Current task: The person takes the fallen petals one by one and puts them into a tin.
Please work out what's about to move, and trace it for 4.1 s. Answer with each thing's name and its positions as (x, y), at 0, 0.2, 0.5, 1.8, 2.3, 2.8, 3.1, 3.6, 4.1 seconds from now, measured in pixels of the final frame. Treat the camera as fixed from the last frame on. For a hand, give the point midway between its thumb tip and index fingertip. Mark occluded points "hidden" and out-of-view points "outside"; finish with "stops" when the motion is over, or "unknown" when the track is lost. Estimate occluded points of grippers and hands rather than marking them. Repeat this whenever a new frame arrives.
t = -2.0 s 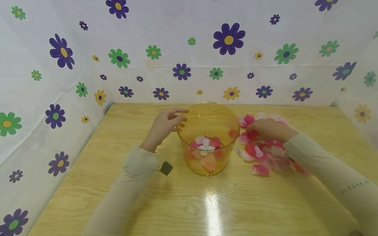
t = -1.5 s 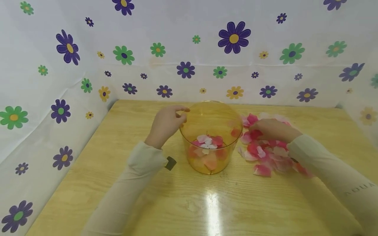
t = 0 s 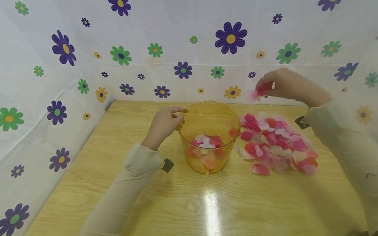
bunch of dark and light pink petals: (260, 92) (240, 89) (225, 126) (213, 138) stops
bunch of red-orange and pink petals: (251, 148) (251, 148) (251, 148) (251, 148) (251, 148) (252, 146) (254, 141) (263, 130) (255, 102)
right hand: (248, 97) (230, 96) (214, 114) (247, 137) (238, 147) (239, 143) (242, 139) (250, 130) (242, 100)

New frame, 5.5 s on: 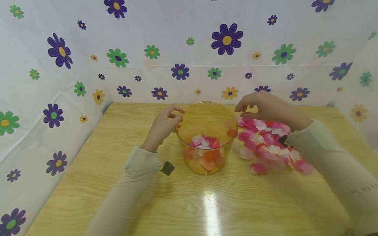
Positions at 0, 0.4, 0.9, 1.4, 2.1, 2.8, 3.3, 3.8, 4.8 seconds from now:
bunch of pink and cream petals: hidden hidden hidden hidden (273, 126) (277, 117) (270, 127) (265, 133) (279, 126)
right hand: (230, 117) (247, 137) (248, 140) (252, 139) (257, 129) (259, 120) (256, 131) (250, 136) (264, 122)

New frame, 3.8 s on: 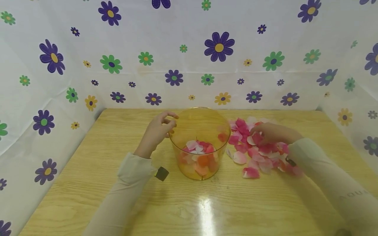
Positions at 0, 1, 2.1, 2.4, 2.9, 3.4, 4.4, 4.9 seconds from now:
bunch of pink and cream petals: (258, 137) (271, 130) (238, 106) (205, 143) (203, 146) stops
right hand: (243, 140) (257, 126) (233, 109) (210, 116) (231, 118) unknown

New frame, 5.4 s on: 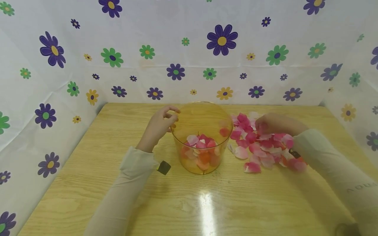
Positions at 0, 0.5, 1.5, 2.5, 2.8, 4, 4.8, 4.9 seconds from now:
bunch of pale pink petals: (261, 128) (261, 137) (258, 124) (216, 111) (202, 135) (200, 140) stops
bunch of deep pink petals: (243, 119) (243, 119) (243, 119) hidden hidden (241, 120) (251, 115) (252, 114)
right hand: (247, 134) (246, 139) (250, 126) (208, 116) (205, 119) (230, 123) (239, 121) (240, 121)

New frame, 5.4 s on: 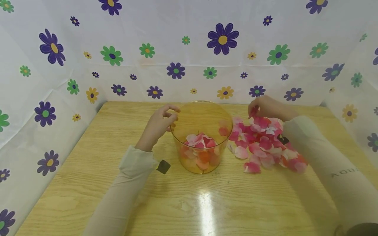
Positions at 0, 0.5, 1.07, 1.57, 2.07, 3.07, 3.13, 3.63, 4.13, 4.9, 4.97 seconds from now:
bunch of deep pink petals: (254, 111) (245, 123) (233, 137) (235, 134) (240, 128) (208, 117) (203, 130) (197, 141) stops
right hand: (241, 117) (233, 126) (218, 138) (220, 135) (228, 130) (199, 119) (198, 122) (211, 119) (241, 128) (231, 134) (231, 133)

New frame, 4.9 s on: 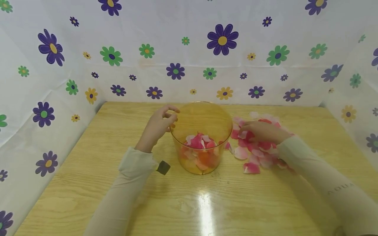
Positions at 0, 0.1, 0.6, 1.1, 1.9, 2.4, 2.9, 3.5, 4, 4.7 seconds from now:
bunch of pale pink and coral petals: hidden hidden (245, 133) (244, 135) (248, 129) (261, 114) (264, 121) (255, 109) (213, 113) (209, 140)
right hand: (230, 135) (231, 133) (237, 132) (233, 135) (239, 131) (248, 117) (249, 123) (238, 111) (204, 117) (215, 119)

